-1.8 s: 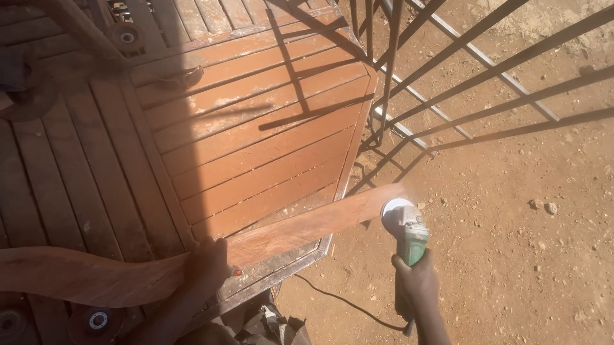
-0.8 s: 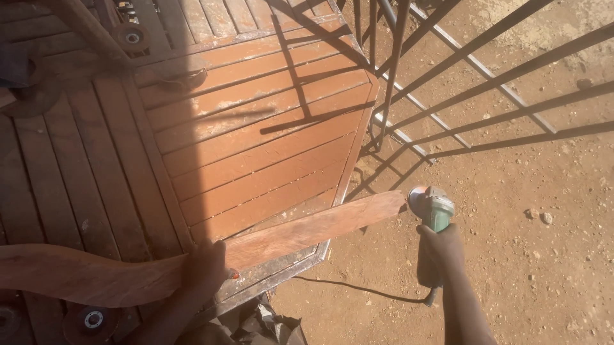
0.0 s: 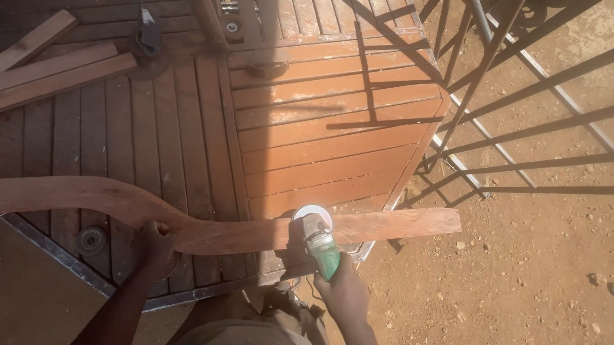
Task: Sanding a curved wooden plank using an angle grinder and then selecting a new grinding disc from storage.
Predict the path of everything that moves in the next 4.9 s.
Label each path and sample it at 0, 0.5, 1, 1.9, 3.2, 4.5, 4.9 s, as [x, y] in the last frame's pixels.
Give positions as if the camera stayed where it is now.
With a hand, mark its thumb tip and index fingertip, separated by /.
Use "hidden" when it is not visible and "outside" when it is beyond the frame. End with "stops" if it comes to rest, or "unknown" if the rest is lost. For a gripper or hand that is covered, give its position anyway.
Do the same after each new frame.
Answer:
long curved wooden plank: [106, 195] [66, 206] [56, 204] [17, 199] outside outside outside
green angle grinder: [324, 252] [337, 253] [175, 268] [152, 269] [86, 270] outside outside
left hand: [172, 234]/[167, 234] [137, 233]/[123, 212] [91, 228]/[85, 204] [17, 207]/[3, 186] outside outside outside
right hand: [318, 275]/[335, 269] [316, 266]/[337, 271] [158, 300]/[184, 284] [120, 292]/[152, 292] [53, 280]/[93, 285] outside outside

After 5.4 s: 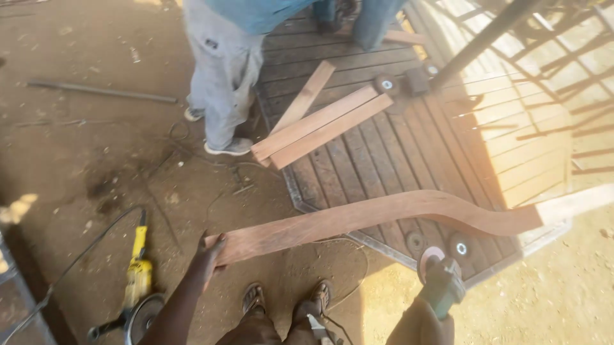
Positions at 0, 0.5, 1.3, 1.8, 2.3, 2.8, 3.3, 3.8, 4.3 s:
long curved wooden plank: [422, 203] [441, 200] [471, 207] [504, 203] [485, 199] [473, 194] stops
green angle grinder: [339, 289] [410, 306] [393, 282] [440, 271] [425, 243] [374, 234] [378, 237] [452, 234] [358, 220]
left hand: [222, 236]/[209, 230] [221, 221]/[228, 245] [303, 208]/[309, 251] [310, 199]/[315, 230] [306, 204]/[321, 211] [307, 206]/[321, 208] [310, 208]/[324, 210] [309, 209]/[322, 212] [310, 207]/[326, 208]

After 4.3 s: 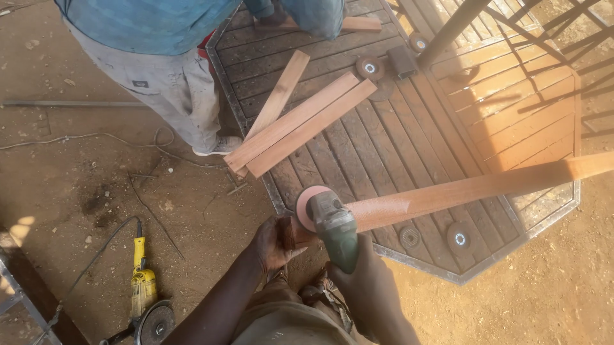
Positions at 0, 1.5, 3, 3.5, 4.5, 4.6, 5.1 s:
green angle grinder: [337, 235] [376, 252] [430, 250] [344, 263] [346, 253] [372, 245] [458, 231]
right hand: [332, 269]/[353, 257] [367, 281]/[389, 262] [416, 266]/[438, 266] [339, 298]/[359, 268] [340, 286]/[362, 262] [363, 273]/[383, 252] [446, 241]/[470, 223]

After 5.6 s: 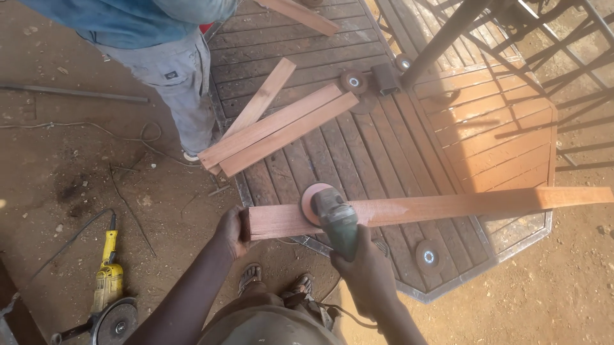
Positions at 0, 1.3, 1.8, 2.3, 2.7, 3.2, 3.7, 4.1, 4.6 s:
long curved wooden plank: [432, 208] [433, 208] [440, 208] [451, 212] [449, 209] [454, 209] [440, 206] [446, 207] [447, 210]
green angle grinder: [340, 227] [401, 227] [484, 229] [397, 229] [431, 220] [451, 232] [395, 245] [479, 241] [383, 255]
left hand: [244, 211]/[254, 212] [240, 210]/[250, 217] [236, 204]/[228, 214] [256, 190]/[240, 205] [247, 198]/[248, 220] [250, 201]/[249, 199] [250, 202]/[241, 203] [247, 204]/[244, 217] [254, 202]/[244, 203]
right hand: [336, 256]/[355, 240] [395, 249]/[409, 243] [471, 242]/[486, 242] [396, 255]/[408, 245] [424, 240]/[438, 233] [437, 246]/[454, 246] [393, 271]/[407, 259] [468, 252]/[487, 245] [380, 282]/[395, 265]

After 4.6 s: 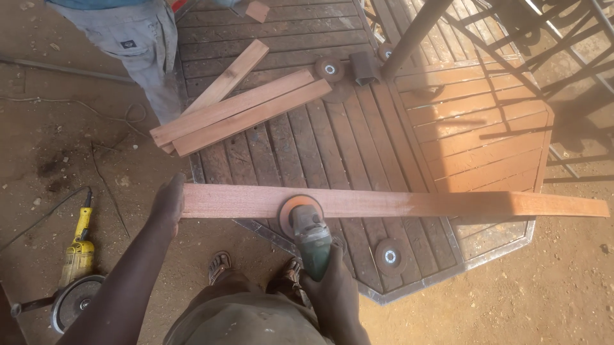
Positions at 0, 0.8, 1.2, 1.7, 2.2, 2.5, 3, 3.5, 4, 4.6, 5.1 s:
green angle grinder: [313, 245] [415, 239] [311, 238] [403, 226] [378, 221] [259, 211] [279, 229] [205, 242] [285, 237] [318, 225] [472, 222]
left hand: [182, 179]/[179, 181] [181, 179]/[171, 194] [180, 181]/[176, 190] [181, 175]/[179, 189] [153, 175]/[181, 186] [138, 181]/[193, 188] [135, 169]/[192, 191] [130, 170]/[189, 193] [125, 167]/[189, 190] [176, 170]/[193, 190] [164, 178]/[175, 196]
right hand: [304, 273]/[325, 257] [398, 252]/[422, 250] [310, 267]/[326, 243] [390, 248]/[409, 235] [361, 239]/[385, 234] [250, 240]/[274, 223] [255, 251]/[285, 249] [185, 276]/[219, 251] [261, 258]/[287, 257] [305, 245]/[330, 233] [466, 239]/[481, 238]

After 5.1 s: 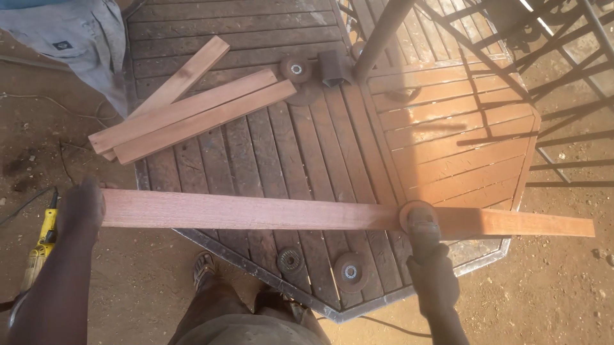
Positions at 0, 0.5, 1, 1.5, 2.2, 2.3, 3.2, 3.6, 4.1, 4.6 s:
long curved wooden plank: [355, 217] [354, 216] [354, 215] [348, 215] [356, 216] [356, 216] [356, 216] [322, 194] [324, 190] [344, 214]
green angle grinder: [424, 241] [468, 246] [337, 230] [469, 239] [325, 241] [322, 231] [160, 208] [51, 78] [248, 123] [269, 136]
left hand: [89, 189]/[104, 208] [87, 182]/[105, 208] [95, 185]/[113, 192] [85, 186]/[102, 203] [132, 183]/[106, 183] [228, 222]/[215, 205] [169, 279]/[178, 243] [30, 153]/[57, 118] [223, 151]/[228, 134] [243, 163]/[247, 134]
right hand: [416, 261]/[433, 259] [451, 251]/[473, 258] [333, 255]/[349, 238] [454, 254]/[476, 254] [312, 263]/[332, 253] [307, 249]/[323, 238] [162, 223]/[138, 230] [55, 194]/[69, 182] [164, 205]/[176, 201] [288, 270]/[289, 275]

